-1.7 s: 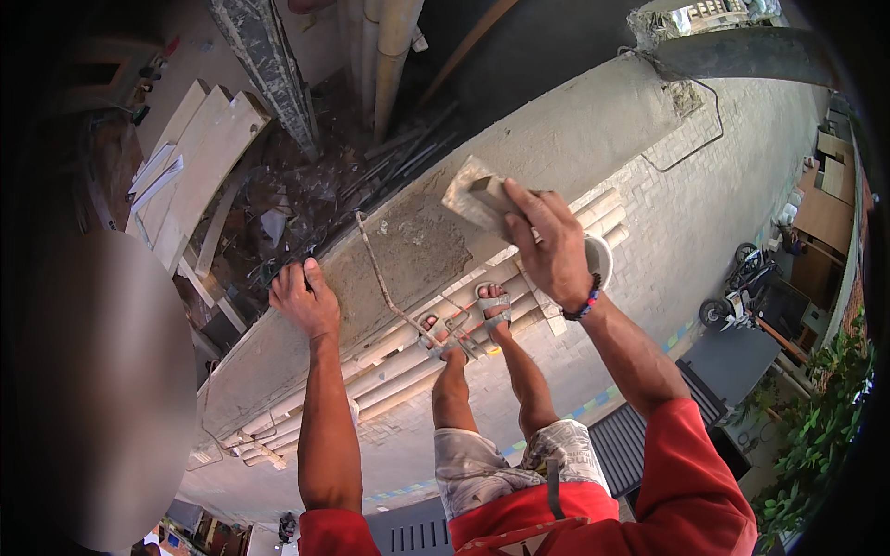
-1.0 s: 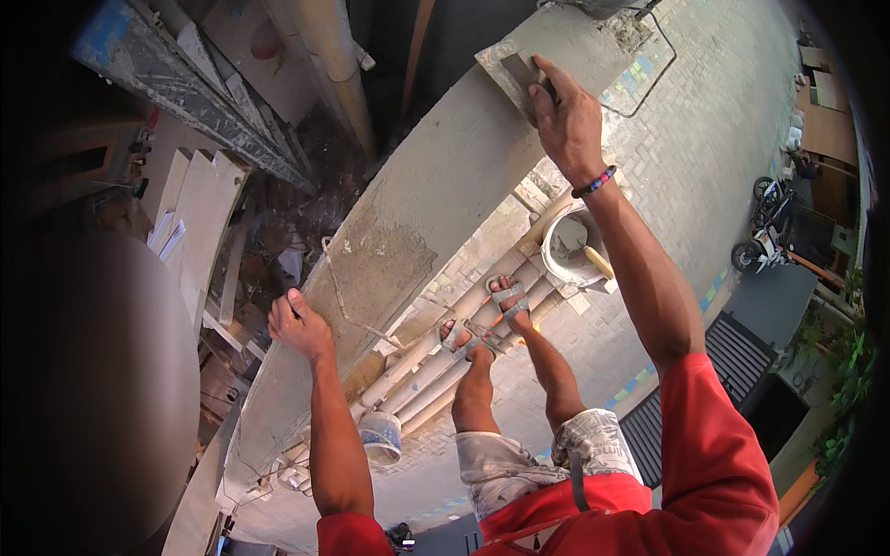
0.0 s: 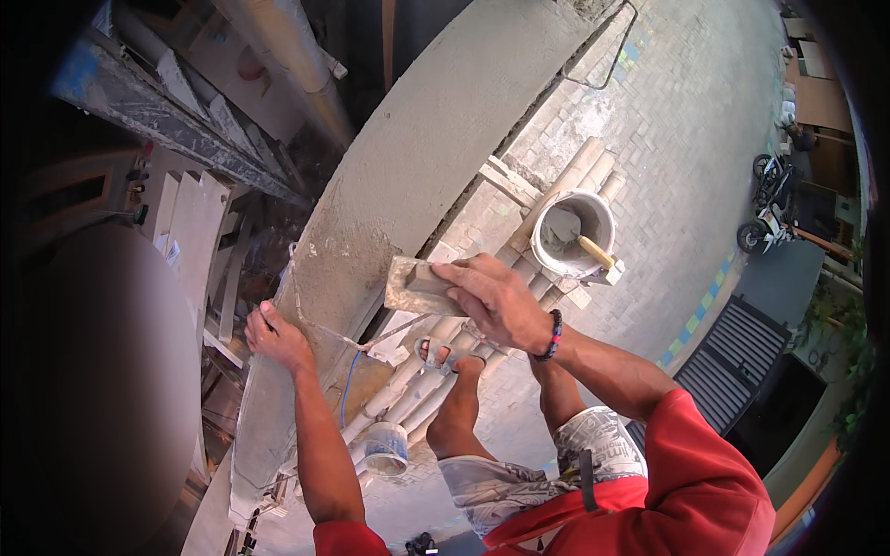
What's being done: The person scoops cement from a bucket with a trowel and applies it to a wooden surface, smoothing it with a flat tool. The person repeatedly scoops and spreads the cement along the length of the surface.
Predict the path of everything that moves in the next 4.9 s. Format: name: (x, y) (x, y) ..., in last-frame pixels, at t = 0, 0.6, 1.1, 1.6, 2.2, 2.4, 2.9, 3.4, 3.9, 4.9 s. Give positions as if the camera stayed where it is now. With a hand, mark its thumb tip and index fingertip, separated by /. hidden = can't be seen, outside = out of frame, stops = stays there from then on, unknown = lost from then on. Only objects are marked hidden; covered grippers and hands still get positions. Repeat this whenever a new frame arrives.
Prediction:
flat rectangular plastering float: (423, 286) (525, 242) (509, 243) (489, 220) (528, 240) (527, 240) (527, 241) (508, 234) (518, 253) (518, 243)
wooden-handled trowel: (581, 242) (581, 242) (581, 242) (576, 231) (588, 237) (584, 243) (573, 248) (584, 226) (537, 234) (579, 234)
left hand: (264, 303)/(267, 307) (371, 413)/(356, 395) (503, 260)/(508, 235) (480, 232)/(484, 214) (517, 244)/(524, 228) (516, 242)/(523, 229) (516, 242)/(524, 229) (494, 240)/(506, 219) (499, 261)/(514, 233) (505, 258)/(506, 221)
right hand: (462, 286)/(446, 256) (543, 248)/(531, 249) (520, 241)/(510, 248) (586, 241)/(588, 239) (596, 245)/(595, 245) (591, 253)/(590, 253) (583, 257)/(583, 254) (577, 259)/(585, 248) (523, 241)/(534, 228) (590, 242)/(589, 239)

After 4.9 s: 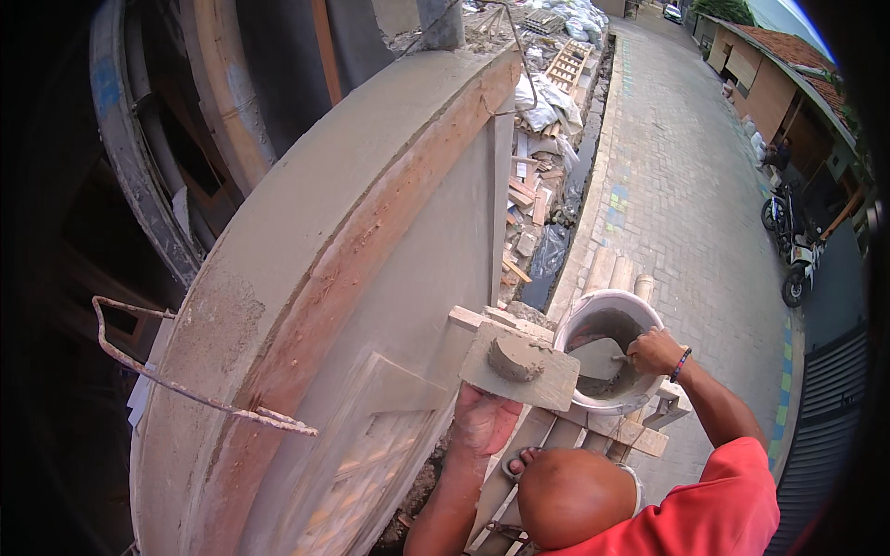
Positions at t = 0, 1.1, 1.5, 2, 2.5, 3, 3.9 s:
flat rectangular plastering float: (519, 366) (540, 164) (420, 64) (387, 114) (359, 153) (477, 171) (509, 88)
left hand: (501, 390)/(494, 340) (408, 463)/(357, 414) (103, 370)/(95, 349) (165, 359)/(147, 346) (170, 360)/(156, 350) (176, 357)/(162, 350) (177, 357)/(165, 348)
right hand: (637, 360)/(635, 360) (566, 180)/(539, 166) (428, 54)/(417, 48) (395, 98)/(381, 83) (378, 136)/(359, 120) (492, 144)/(467, 116) (519, 84)/(506, 63)

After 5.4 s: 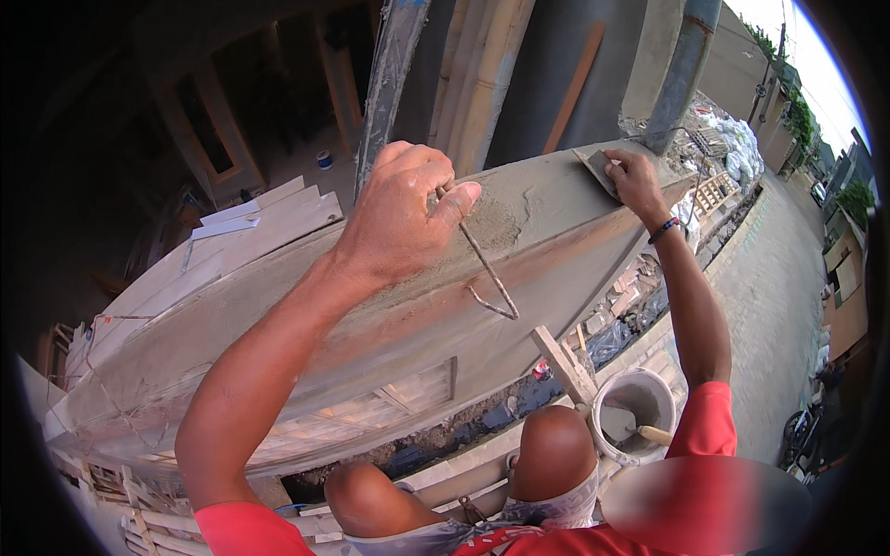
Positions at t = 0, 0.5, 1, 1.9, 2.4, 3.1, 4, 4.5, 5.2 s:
flat rectangular plastering float: (601, 174) (513, 259) (494, 212) (493, 222) (631, 247) (634, 193) (554, 181) (681, 203) (592, 165)
bent rebar clamp: (477, 250) (444, 241) (453, 252) stops
left hand: (471, 194)/(443, 201) (426, 220)/(412, 187) (375, 234)/(355, 209) (377, 241)/(359, 216) (386, 240)/(366, 216) (371, 248)/(355, 222) (363, 248)/(347, 223) (363, 250)/(347, 226) (372, 248)/(353, 224)
right hand: (611, 167)/(609, 153) (528, 246)/(514, 227) (509, 210)/(504, 184) (521, 219)/(502, 194) (647, 255)/(641, 225) (652, 200)/(643, 185) (575, 185)/(562, 165) (691, 203)/(687, 194) (607, 164)/(600, 150)

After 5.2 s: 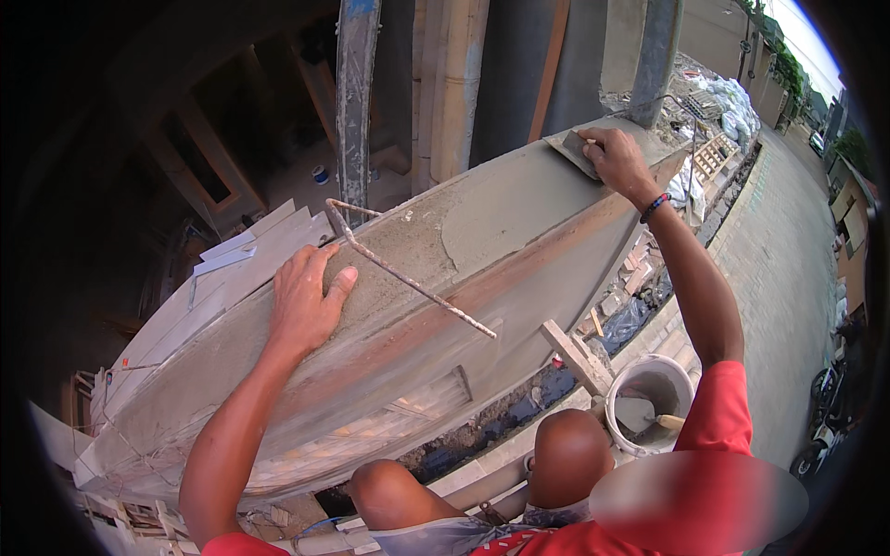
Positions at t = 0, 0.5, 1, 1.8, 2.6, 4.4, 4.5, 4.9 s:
flat rectangular plastering float: (576, 152) (485, 281) (665, 148) (661, 200) (624, 209) (638, 224) (639, 223) (542, 278)
right hand: (591, 148)/(582, 134) (506, 266)/(484, 248) (678, 151)/(669, 135) (677, 206)/(672, 184) (647, 210)/(634, 191) (658, 226)/(648, 212) (659, 224)/(649, 209) (562, 282)/(563, 264)

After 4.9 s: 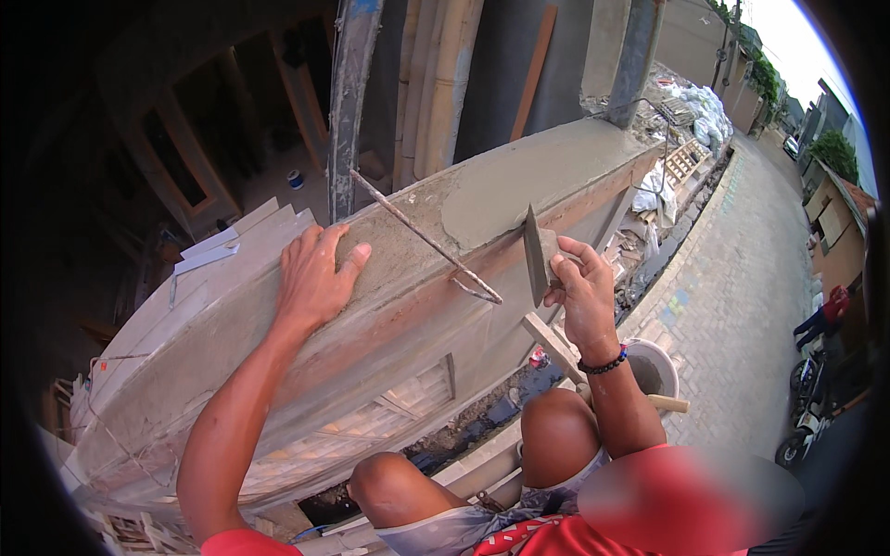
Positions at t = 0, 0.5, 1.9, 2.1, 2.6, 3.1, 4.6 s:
flat rectangular plastering float: (537, 256) (638, 200) (641, 159) (634, 155) (648, 152) (576, 161) (600, 233)
right hand: (556, 258)/(555, 243) (658, 212)/(650, 190) (654, 159)/(652, 145) (647, 151)/(638, 142) (662, 151)/(658, 136) (598, 157)/(585, 143) (624, 223)/(610, 211)

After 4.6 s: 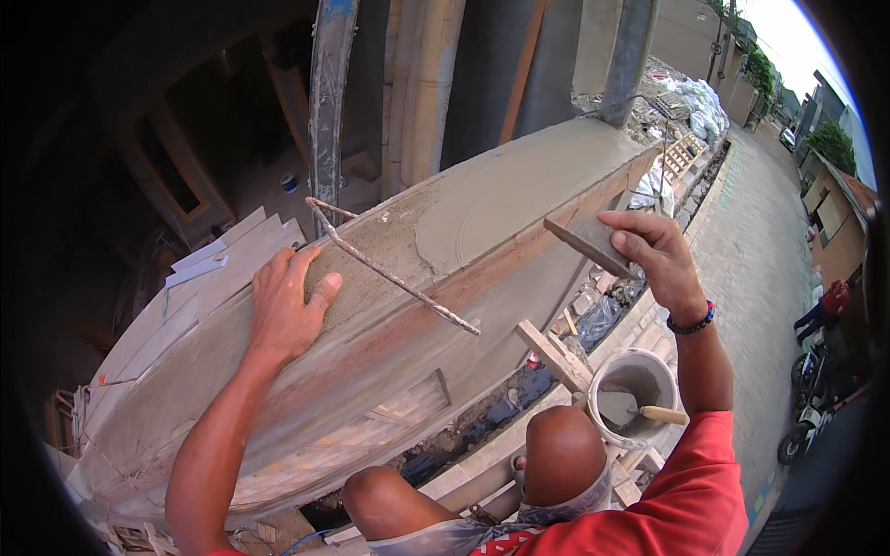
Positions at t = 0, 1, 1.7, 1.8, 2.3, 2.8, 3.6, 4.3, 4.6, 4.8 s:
flat rectangular plastering float: (590, 249) (609, 166) (617, 149) (616, 165) (533, 198) (517, 186) (600, 152) (601, 147) (493, 186) (530, 170)
left hand: (336, 280)/(312, 253) (324, 291)/(306, 277) (330, 300)/(312, 298) (330, 301)/(312, 301) (329, 308)/(310, 305) (331, 309)/(311, 303) (331, 304)/(314, 302) (330, 302)/(311, 298) (326, 307)/(307, 303) (324, 308)/(305, 306)
right hand: (616, 238)/(601, 224) (622, 164)/(616, 150) (629, 152)/(626, 135) (629, 169)/(626, 154) (556, 200)/(548, 183) (540, 192)/(533, 172) (612, 154)/(607, 139) (612, 145)/(605, 135) (525, 191)/(509, 174) (556, 167)/(543, 162)

